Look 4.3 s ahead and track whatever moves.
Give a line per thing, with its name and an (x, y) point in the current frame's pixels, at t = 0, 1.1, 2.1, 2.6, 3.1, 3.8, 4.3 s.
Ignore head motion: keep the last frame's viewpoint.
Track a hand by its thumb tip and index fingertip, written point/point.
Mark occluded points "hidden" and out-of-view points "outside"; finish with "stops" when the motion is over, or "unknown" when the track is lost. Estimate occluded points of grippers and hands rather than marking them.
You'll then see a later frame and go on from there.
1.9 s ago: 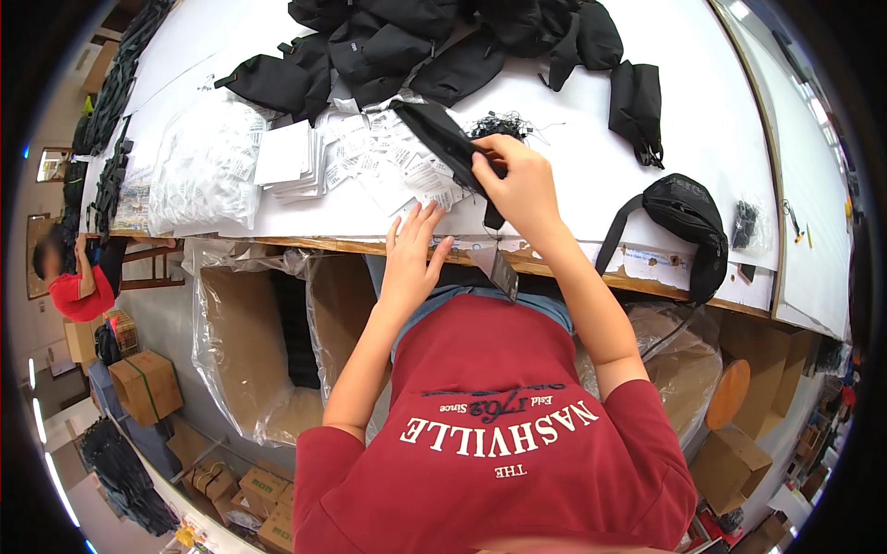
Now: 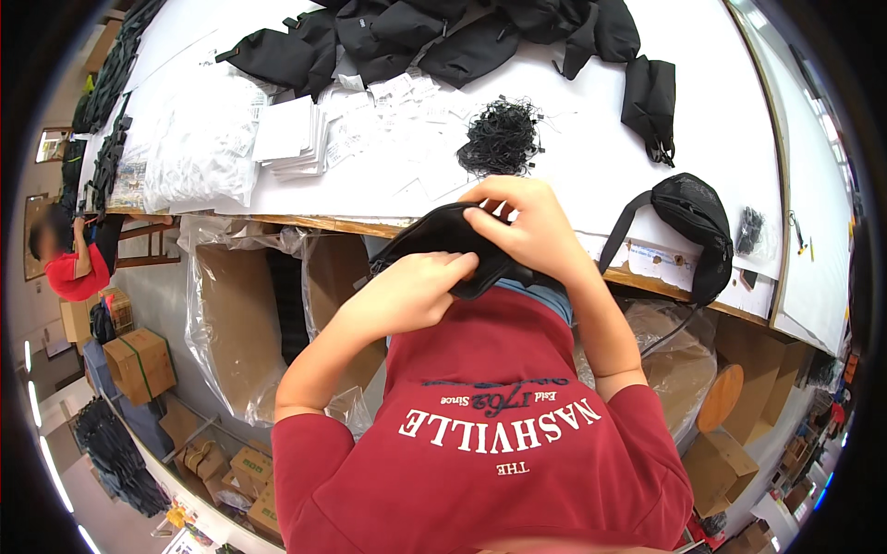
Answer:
black zippered pouch: (443, 242) (458, 277) (463, 253) (472, 271) (463, 255) (441, 174) (474, 206)
folded black and white hang tag: hidden (636, 196) (568, 156) hidden hidden hidden hidden
left hand: (441, 289)/(464, 270) (426, 287)/(419, 277) (423, 279)/(431, 262) (451, 288)/(458, 274) (422, 149)/(418, 140) (428, 173)/(437, 158) (470, 192)/(468, 170)
right hand: (473, 213)/(468, 204) (641, 203)/(640, 200) (569, 162)/(568, 183) (489, 295)/(498, 276) (508, 286)/(514, 272) (499, 214)/(509, 206) (526, 142)/(534, 128)

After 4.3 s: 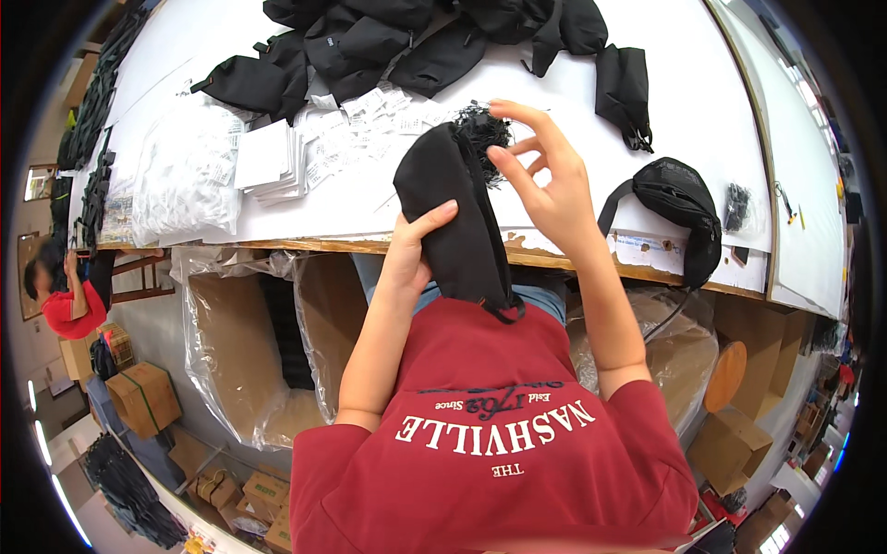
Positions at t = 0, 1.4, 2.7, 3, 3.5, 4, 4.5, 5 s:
black zippered pouch: (455, 215) (408, 189) (460, 219) (456, 204) (685, 78) (659, 92) stops
folded black and white hang tag: hidden hidden hidden hidden (411, 176) (411, 176) (390, 171) (400, 169)
thin black tag string: hidden hidden hidden hidden hidden hidden (521, 141) (573, 176)
left hand: (449, 202)/(446, 179) (389, 165)/(408, 161) (389, 244)/(382, 213) (398, 211)/(389, 182) (382, 210)/(369, 193) (426, 186)/(384, 154) (410, 175)/(371, 158) (379, 172)/(364, 172)
right hand: (499, 146)/(506, 131) (472, 248)/(462, 234) (542, 247)/(520, 213) (552, 229)/(509, 205) (684, 108)/(698, 98) (601, 105)/(606, 86) (522, 144)/(531, 146) (603, 176)/(620, 157)

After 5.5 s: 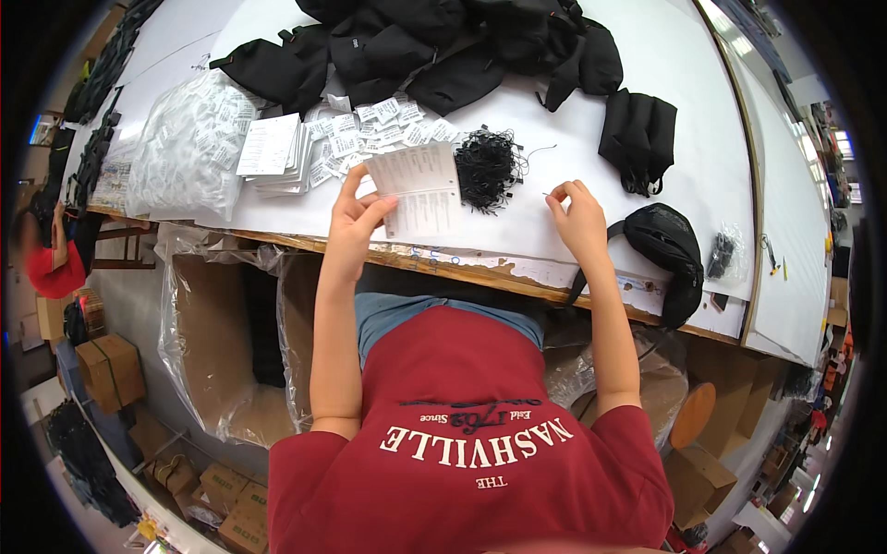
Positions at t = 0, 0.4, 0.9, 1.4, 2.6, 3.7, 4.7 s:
folded black and white hang tag: (416, 188) (474, 204) (463, 245) (450, 253) (468, 254) (515, 247) (459, 220)
thin black tag string: (546, 197) (517, 186) (498, 216) (469, 224) (490, 219) (492, 230) (430, 199)
left hand: (392, 198)/(382, 166) (445, 230)/(456, 203) (463, 242)/(458, 207) (459, 248)/(467, 215) (459, 176)/(459, 171) (389, 205)/(377, 209) (392, 202)/(392, 195)
right hand: (550, 202)/(558, 201) (517, 200)/(517, 203) (508, 216)/(509, 220) (473, 233)/(481, 232) (501, 227)/(489, 239) (504, 233)/(499, 242) (476, 200)/(470, 196)

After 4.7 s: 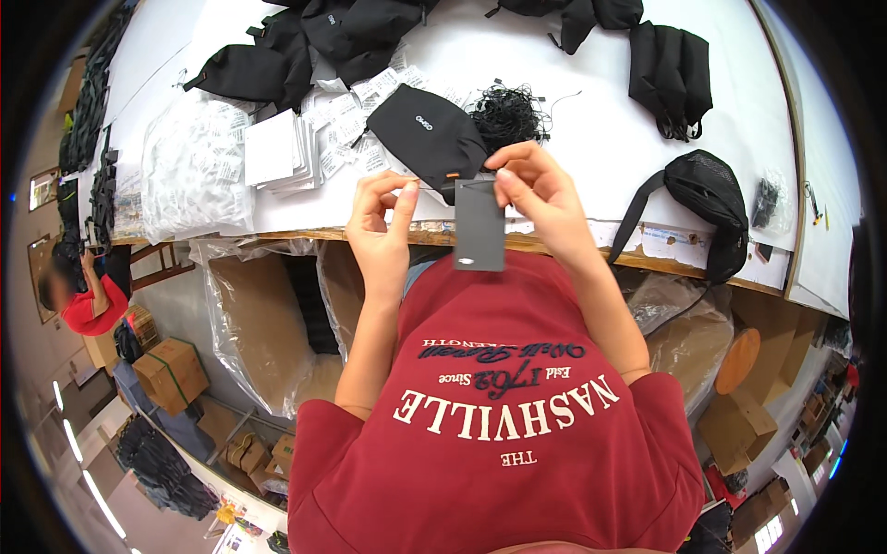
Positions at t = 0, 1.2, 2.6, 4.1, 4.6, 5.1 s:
black zippered pouch: (427, 136) (427, 136) (458, 179) (475, 265) (480, 275) (480, 254)
folded black and white hang tag: (480, 224) (483, 209) hidden (636, 238) (603, 138) (596, 106)
thin black tag string: (450, 180) (491, 199) hidden (579, 222) (580, 209) (585, 176)
left hand: (411, 187)/(409, 180) (479, 213)/(476, 210) (442, 205)/(453, 180) (458, 272)/(470, 257) (464, 285)/(478, 270) (462, 264)/(463, 257)
right hand: (500, 177)/(493, 171) (496, 183)/(498, 178) (508, 179)/(497, 162) (623, 260)/(615, 220) (597, 138)/(575, 138) (606, 102)/(600, 114)

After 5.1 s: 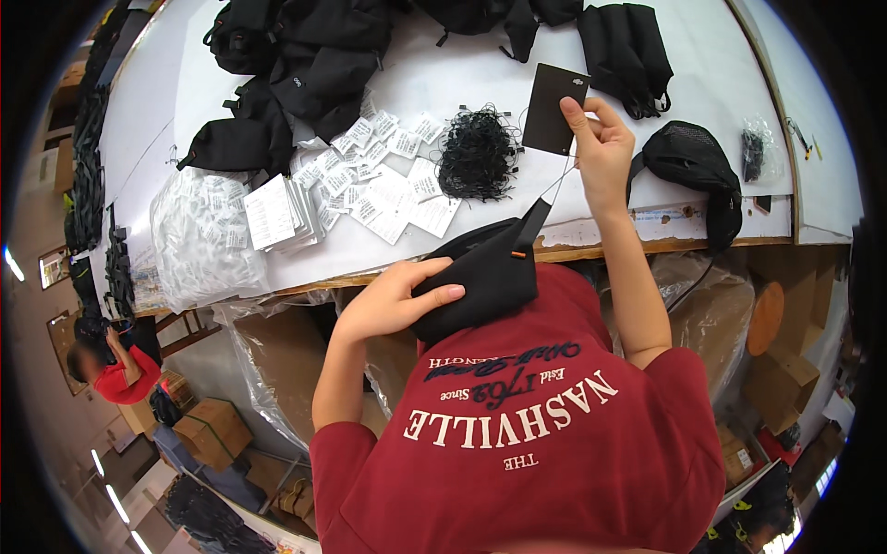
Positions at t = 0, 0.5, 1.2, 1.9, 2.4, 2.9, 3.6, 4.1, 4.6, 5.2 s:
black zippered pouch: (474, 278) (477, 267) (478, 229) (435, 186) (506, 238) (440, 192) (489, 198) (506, 292) (505, 339) (496, 294)
left hand: (461, 290)/(462, 283) (480, 292)/(475, 276) (403, 136)/(395, 131) (375, 173)/(401, 149) (496, 216)/(500, 194) (410, 153)/(437, 146) (444, 209)/(368, 152) (462, 332)/(471, 290) (455, 343)/(441, 335) (429, 310)/(436, 270)
right hand: (562, 103)/(561, 116) (503, 267)/(514, 251) (525, 254)/(527, 240) (545, 221)/(549, 231) (549, 171)/(559, 159) (514, 277)/(509, 264) (543, 226)/(534, 169) (591, 306)/(570, 282) (573, 337)/(583, 302) (562, 302)/(548, 274)

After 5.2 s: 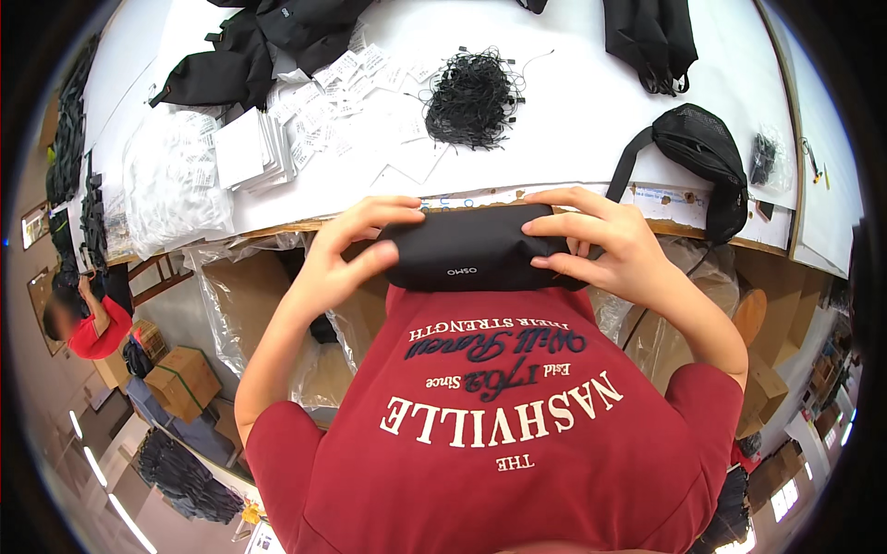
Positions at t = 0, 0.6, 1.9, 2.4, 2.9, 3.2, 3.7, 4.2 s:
black zippered pouch: (478, 248) (517, 196) (708, 31) stops
folded black and white hang tag: hidden hidden (377, 133) (392, 151) (394, 154) (447, 243) (458, 243) (445, 170)
thin black tag string: hidden hidden (537, 61) (547, 34) (575, 18) (531, 65) (501, 105) (477, 144)
left hand: (399, 259)/(412, 216) (378, 224)/(387, 199) (366, 152)/(356, 151) (379, 162)/(362, 134) (386, 176)/(370, 143) (432, 254)/(431, 221) (453, 261)/(455, 240) (456, 168)/(434, 147)
right hand: (549, 267)/(538, 233) (611, 192)/(614, 182) (549, 53)/(555, 48) outside outside (537, 60)/(536, 37) (514, 115)/(509, 97) (479, 152)/(485, 141)

